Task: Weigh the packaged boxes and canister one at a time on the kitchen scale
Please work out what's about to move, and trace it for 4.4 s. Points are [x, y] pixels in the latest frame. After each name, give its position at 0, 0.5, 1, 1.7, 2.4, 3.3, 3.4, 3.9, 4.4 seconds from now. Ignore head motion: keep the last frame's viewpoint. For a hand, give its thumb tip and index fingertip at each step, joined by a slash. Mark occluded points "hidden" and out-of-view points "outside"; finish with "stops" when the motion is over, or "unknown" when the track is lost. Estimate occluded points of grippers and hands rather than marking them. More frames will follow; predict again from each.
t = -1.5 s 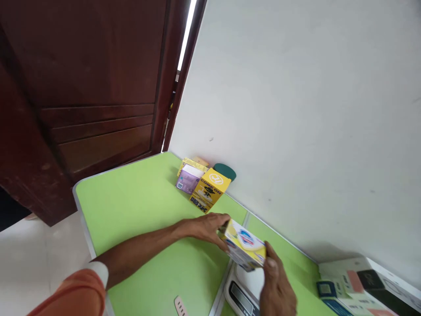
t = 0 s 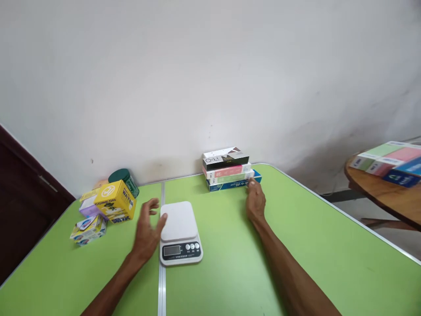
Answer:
black and white toothpaste box: [227, 161] [227, 161] [227, 160] [230, 165] [226, 170] [173, 219] [173, 219] [172, 222] [104, 247]
pink toothpaste box: [228, 170] [228, 170] [229, 171] [231, 177] [230, 184] stops
light green toothpaste box: [230, 177] [230, 177] [230, 178] [231, 184] [229, 193] stops
blue toothpaste box: [234, 183] [234, 183] [231, 184] [230, 192] [234, 201] stops
left hand: [164, 212]/[157, 201] [214, 159]/[206, 161] [210, 155]/[215, 160] [211, 162]/[218, 166] [210, 173]/[200, 165] [137, 224]/[148, 218] [136, 224]/[148, 219] [149, 234]/[152, 216] [89, 254]/[91, 245]
right hand: [254, 181]/[248, 178] [245, 174]/[249, 165] [263, 164]/[256, 163] [263, 172]/[248, 179] [258, 179]/[250, 168] [210, 221]/[207, 217] [211, 220]/[207, 217] [197, 230]/[199, 217] [120, 242]/[132, 230]

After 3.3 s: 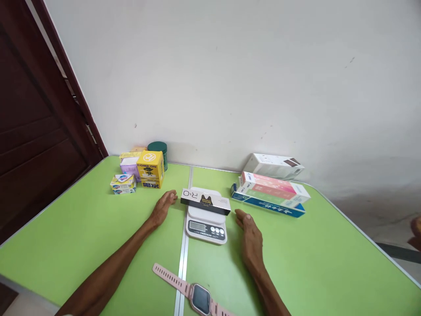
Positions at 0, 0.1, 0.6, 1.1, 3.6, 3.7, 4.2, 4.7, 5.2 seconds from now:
black and white toothpaste box: [205, 200] [205, 200] [206, 202] [141, 201] [120, 197] stops
pink toothpaste box: [274, 187] [274, 187] [274, 187] [274, 187] [206, 200] [207, 201] [207, 201] [207, 203] [154, 192]
left hand: [173, 193]/[178, 192] [172, 193]/[177, 192] [184, 205]/[185, 192] [127, 203]/[126, 196] [191, 207]/[183, 195] [188, 207]/[182, 195] [175, 200]/[174, 193] [187, 213]/[181, 193] [135, 199]/[131, 187]
right hand: [247, 215]/[235, 210] [247, 214]/[235, 210] [232, 217]/[230, 207] [157, 202]/[162, 197] [231, 214]/[227, 206] [234, 216]/[229, 208] [242, 215]/[236, 214] [231, 217]/[233, 208] [177, 206]/[184, 193]

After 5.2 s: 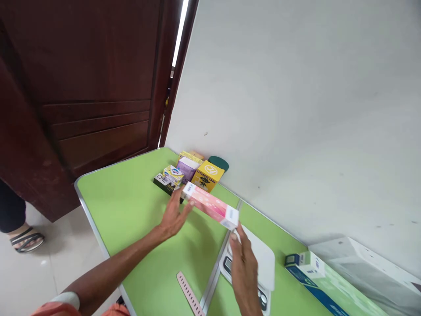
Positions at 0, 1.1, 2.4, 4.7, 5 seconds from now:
pink toothpaste box: [210, 205] [167, 179] stops
light green toothpaste box: [345, 291] [345, 291] [332, 267] [166, 170] [169, 169]
left hand: [192, 199]/[187, 185] [156, 169]/[148, 161] [325, 263]/[292, 225] [157, 167]/[151, 161] [163, 171]/[146, 153]
right hand: [231, 234]/[235, 223] [209, 219]/[213, 204] outside/[375, 306] [179, 183]/[182, 175] [186, 210]/[196, 192]

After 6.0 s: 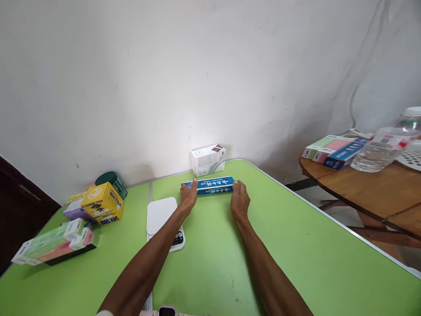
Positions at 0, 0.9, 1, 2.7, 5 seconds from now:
blue toothpaste box: [209, 186] [161, 208] [161, 208] [47, 235] [36, 240]
large white box with brown squares: [208, 160] [208, 160] [208, 160] [208, 160] [176, 186]
left hand: [196, 177]/[183, 183] [124, 218]/[124, 212] [118, 221]/[121, 214] [8, 250]/[14, 247] [167, 216]/[146, 184]
right hand: [236, 181]/[235, 179] [191, 203]/[194, 198] [194, 202]/[196, 199] [59, 238]/[76, 215] unknown

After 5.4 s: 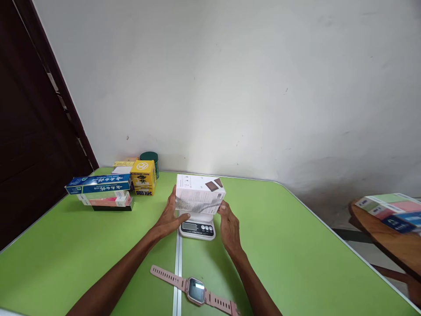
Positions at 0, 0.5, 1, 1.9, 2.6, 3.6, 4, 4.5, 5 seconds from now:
large white box with brown squares: [199, 195] [200, 195] [204, 195] [95, 218] [100, 215] [108, 212] [185, 191] [240, 172] [240, 172]
left hand: [188, 214]/[176, 186] [166, 204]/[164, 197] [179, 203]/[169, 190] [64, 224]/[78, 213] [58, 221]/[75, 214] unknown
right hand: [223, 204]/[214, 199] [232, 204]/[226, 206] [225, 199]/[223, 192] unknown

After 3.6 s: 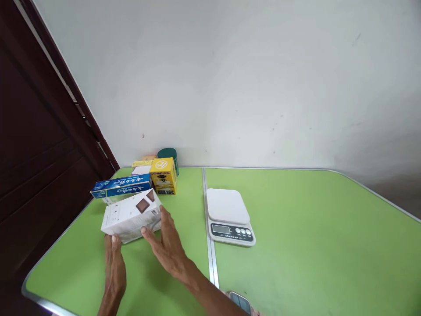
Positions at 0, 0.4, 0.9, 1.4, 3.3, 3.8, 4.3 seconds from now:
blue toothpaste box: [122, 187] [122, 187] [122, 187] [122, 187] [122, 187] [122, 187] [132, 182]
large white box with brown squares: [132, 217] [211, 189] [281, 163] stops
right hand: [143, 231]/[160, 205] [231, 199]/[233, 183] [275, 204]/[262, 202] [275, 207]/[263, 205] unknown

